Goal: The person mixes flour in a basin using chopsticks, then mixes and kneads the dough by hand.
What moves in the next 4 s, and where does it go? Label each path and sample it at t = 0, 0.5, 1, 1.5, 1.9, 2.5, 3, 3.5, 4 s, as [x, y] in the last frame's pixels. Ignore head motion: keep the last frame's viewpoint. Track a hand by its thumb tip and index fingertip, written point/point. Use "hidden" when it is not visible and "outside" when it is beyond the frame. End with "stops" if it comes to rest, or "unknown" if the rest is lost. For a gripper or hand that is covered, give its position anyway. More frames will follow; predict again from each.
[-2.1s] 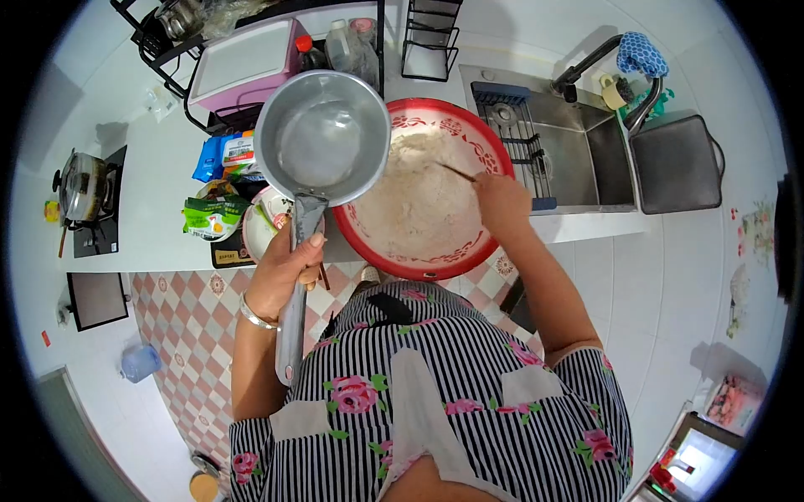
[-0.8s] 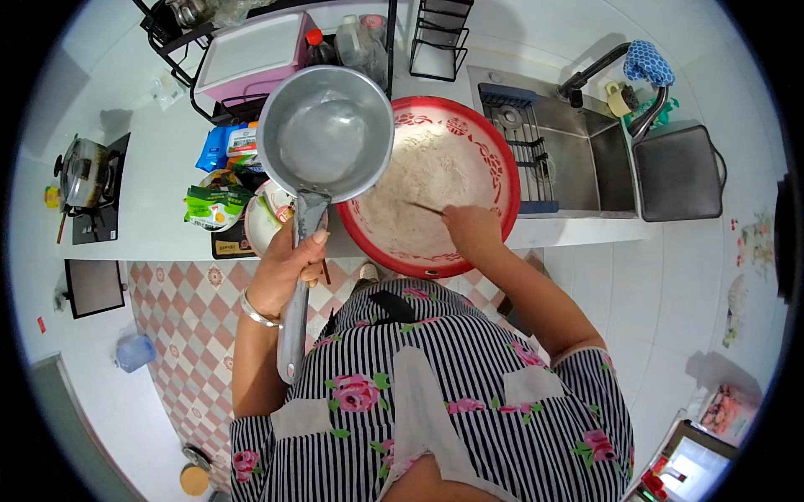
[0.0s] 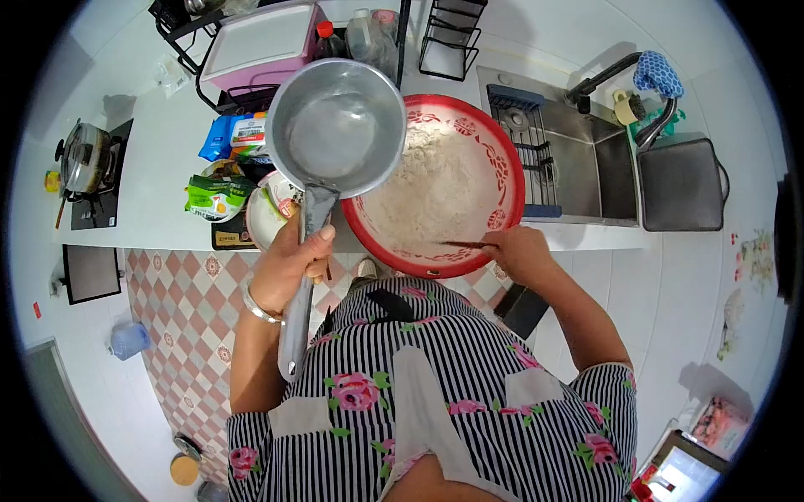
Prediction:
metal water ladle with long handle: [334, 143] [336, 144] [331, 140] [344, 140] [335, 138] [341, 142] [389, 147] [423, 137] [442, 130]
brown wooden chopsticks: [470, 245] [466, 160] [443, 241] [449, 174] [474, 250] [439, 186] [509, 184] [490, 203] [484, 203]
left hand: [330, 227]/[329, 222] [332, 229]/[332, 224] [330, 222]/[329, 221] [339, 226]/[333, 223] [333, 220]/[330, 218] [336, 225]/[333, 227] [376, 228]/[369, 228] [410, 215]/[396, 212] [430, 210]/[407, 204]
right hand: [486, 245]/[489, 243] [478, 169]/[482, 170] [462, 248]/[466, 248] [464, 187]/[470, 189] [488, 254]/[491, 251] [456, 198]/[462, 200] [524, 196]/[525, 198] [505, 215]/[508, 217] [502, 215]/[503, 215]

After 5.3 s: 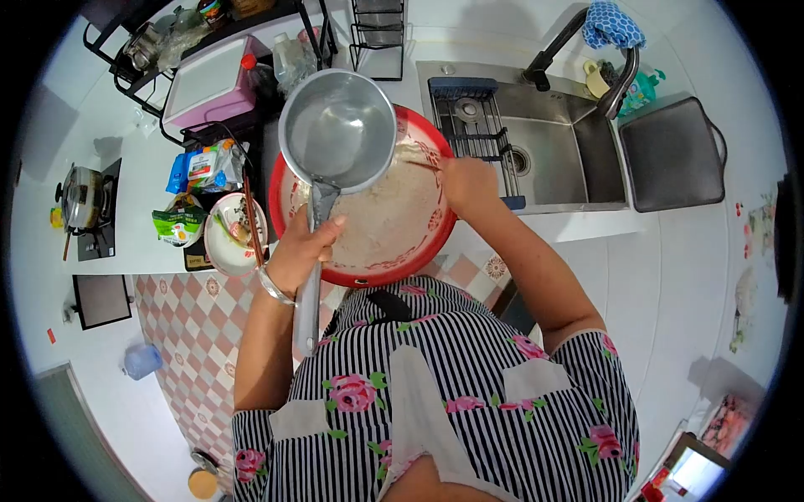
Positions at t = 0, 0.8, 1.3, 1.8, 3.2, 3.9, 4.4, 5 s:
metal water ladle with long handle: [335, 144] [311, 142] [320, 138] [328, 140] [318, 215] [322, 202] [319, 193] [306, 203]
brown wooden chopsticks: [428, 166] [435, 187] [428, 192] [429, 189] [424, 166] [429, 171] [416, 137] [418, 148]
left hand: [343, 218]/[334, 220] [312, 213]/[307, 219] [317, 210]/[311, 211] [334, 215]/[327, 197] [361, 276]/[355, 282] [365, 259]/[359, 266] [364, 250]/[356, 253] [356, 257]/[343, 265]
right hand: [441, 175]/[450, 179] [456, 188]/[458, 192] [455, 194]/[456, 196] [454, 188]/[459, 188] [447, 163]/[448, 162] [451, 163]/[455, 164] [442, 141]/[442, 143] [439, 149]/[445, 148]

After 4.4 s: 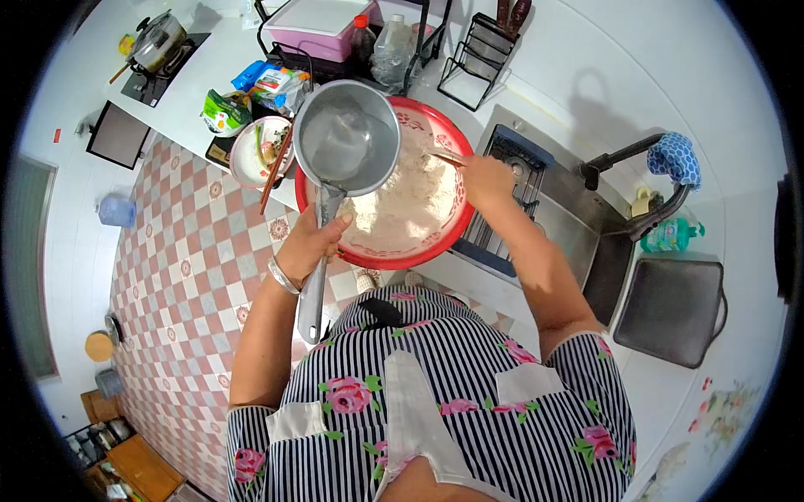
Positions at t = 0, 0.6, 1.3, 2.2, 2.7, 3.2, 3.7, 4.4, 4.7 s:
metal water ladle with long handle: [344, 151] [330, 152] [323, 157] [305, 160] [321, 162] [347, 162] [366, 163] [392, 170] [394, 171]
brown wooden chopsticks: [451, 161] [446, 169] [440, 157] [409, 206] [450, 179] [464, 166] [469, 186] [468, 178] [463, 202]
left hand: [350, 215]/[343, 216] [341, 216]/[327, 219] [329, 219]/[320, 226] [313, 222]/[307, 228] [324, 225]/[321, 229] [347, 228]/[339, 234] [361, 232]/[353, 224] [381, 245]/[368, 218] [386, 246]/[371, 219]
right hand: [469, 176]/[470, 178] [463, 180]/[469, 184] [454, 168]/[461, 173] [430, 214]/[432, 216] [468, 190]/[472, 191] [480, 179]/[487, 183] [490, 194]/[495, 197] [483, 188]/[489, 192] [483, 206]/[490, 209]

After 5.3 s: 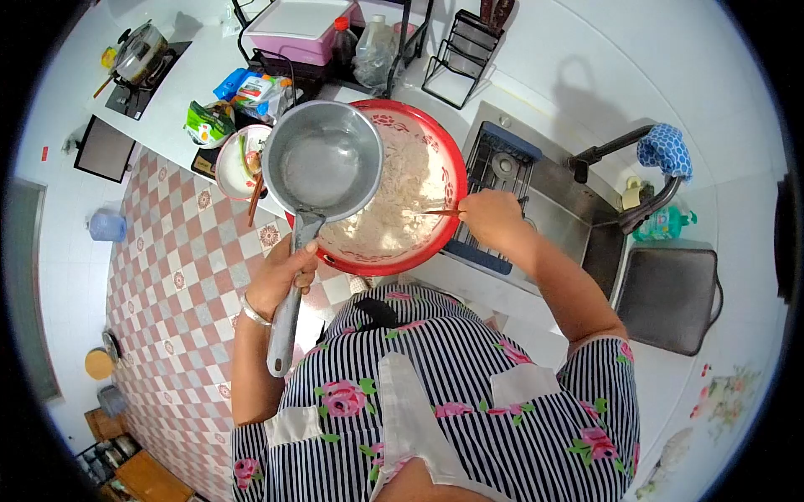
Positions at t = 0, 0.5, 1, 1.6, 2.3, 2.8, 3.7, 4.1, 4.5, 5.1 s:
metal water ladle with long handle: [320, 173] [297, 185] [297, 184] [294, 179] [284, 176] [274, 168] [278, 164] [278, 165] [270, 163] [266, 161]
brown wooden chopsticks: [446, 212] [445, 202] [448, 158] [442, 171] [435, 161] [386, 209] [374, 198] [364, 196] [374, 182] [393, 206]
left hand: [315, 241]/[312, 247] [295, 254]/[297, 257] [298, 252]/[298, 254] [293, 249]/[293, 254] [285, 243]/[283, 253] [277, 231]/[277, 240] [284, 222]/[283, 229] [284, 224]/[284, 228] [277, 222]/[279, 227] [270, 220]/[272, 222]
right hand: [467, 214]/[473, 216] [461, 207]/[468, 210] [464, 169]/[471, 174] [463, 175]/[467, 179] [453, 168]/[455, 172] [411, 209]/[416, 210] [391, 202]/[398, 202] [381, 201]/[388, 202] [387, 185]/[393, 187] [411, 207]/[418, 209]

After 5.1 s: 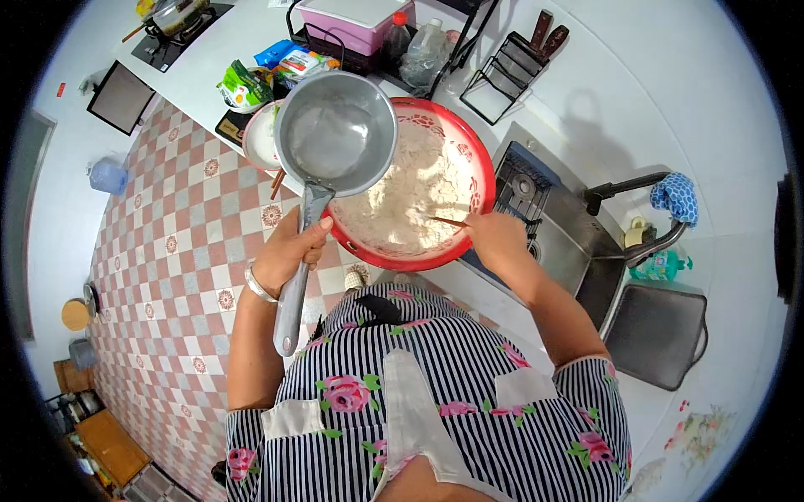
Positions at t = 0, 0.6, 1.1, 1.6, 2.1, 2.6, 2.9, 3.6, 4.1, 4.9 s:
metal water ladle with long handle: [333, 147] [331, 144] [331, 145] [340, 150] [336, 147] [327, 145] [322, 146] [309, 145] [312, 159] [310, 161]
brown wooden chopsticks: [451, 222] [461, 154] [465, 153] [437, 193] [400, 189] [389, 209] [400, 185] [374, 194] [385, 196] [441, 187]
left hand: [330, 219]/[324, 219] [325, 217]/[319, 213] [324, 211]/[320, 215] [334, 217]/[326, 220] [331, 212]/[325, 215] [321, 212]/[315, 215] [318, 212]/[312, 212] [304, 215]/[294, 211] [301, 233]/[291, 218] [299, 236]/[286, 218]
right hand: [471, 227]/[475, 230] [480, 167]/[482, 167] [484, 167]/[487, 169] [453, 197]/[454, 196] [416, 197]/[413, 196] [404, 212]/[408, 214] [414, 192]/[419, 193] [384, 198]/[392, 201] [401, 200]/[405, 205] [457, 193]/[458, 195]

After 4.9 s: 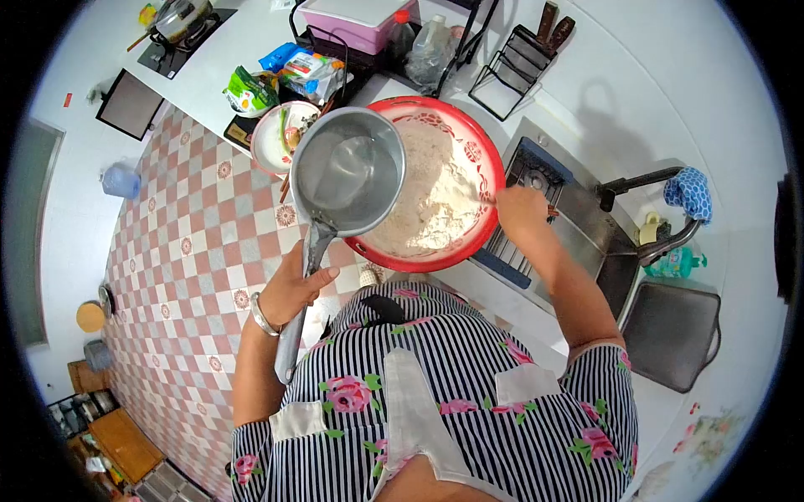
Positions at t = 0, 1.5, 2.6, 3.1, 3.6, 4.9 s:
metal water ladle with long handle: [344, 183] [326, 173] [347, 174] [349, 181] [331, 172] [340, 182]
brown wooden chopsticks: [485, 200] [420, 205] [437, 206] [431, 189] [432, 197] [469, 213]
left hand: [339, 270]/[322, 245] [323, 251]/[317, 242] [340, 256]/[326, 247] [337, 265]/[324, 241] [328, 253]/[315, 230] [331, 265]/[316, 256]
right hand: [502, 206]/[503, 207] [432, 208]/[438, 208] [460, 212]/[461, 213] [450, 194]/[454, 196] [444, 203]/[449, 204] [479, 214]/[484, 210]

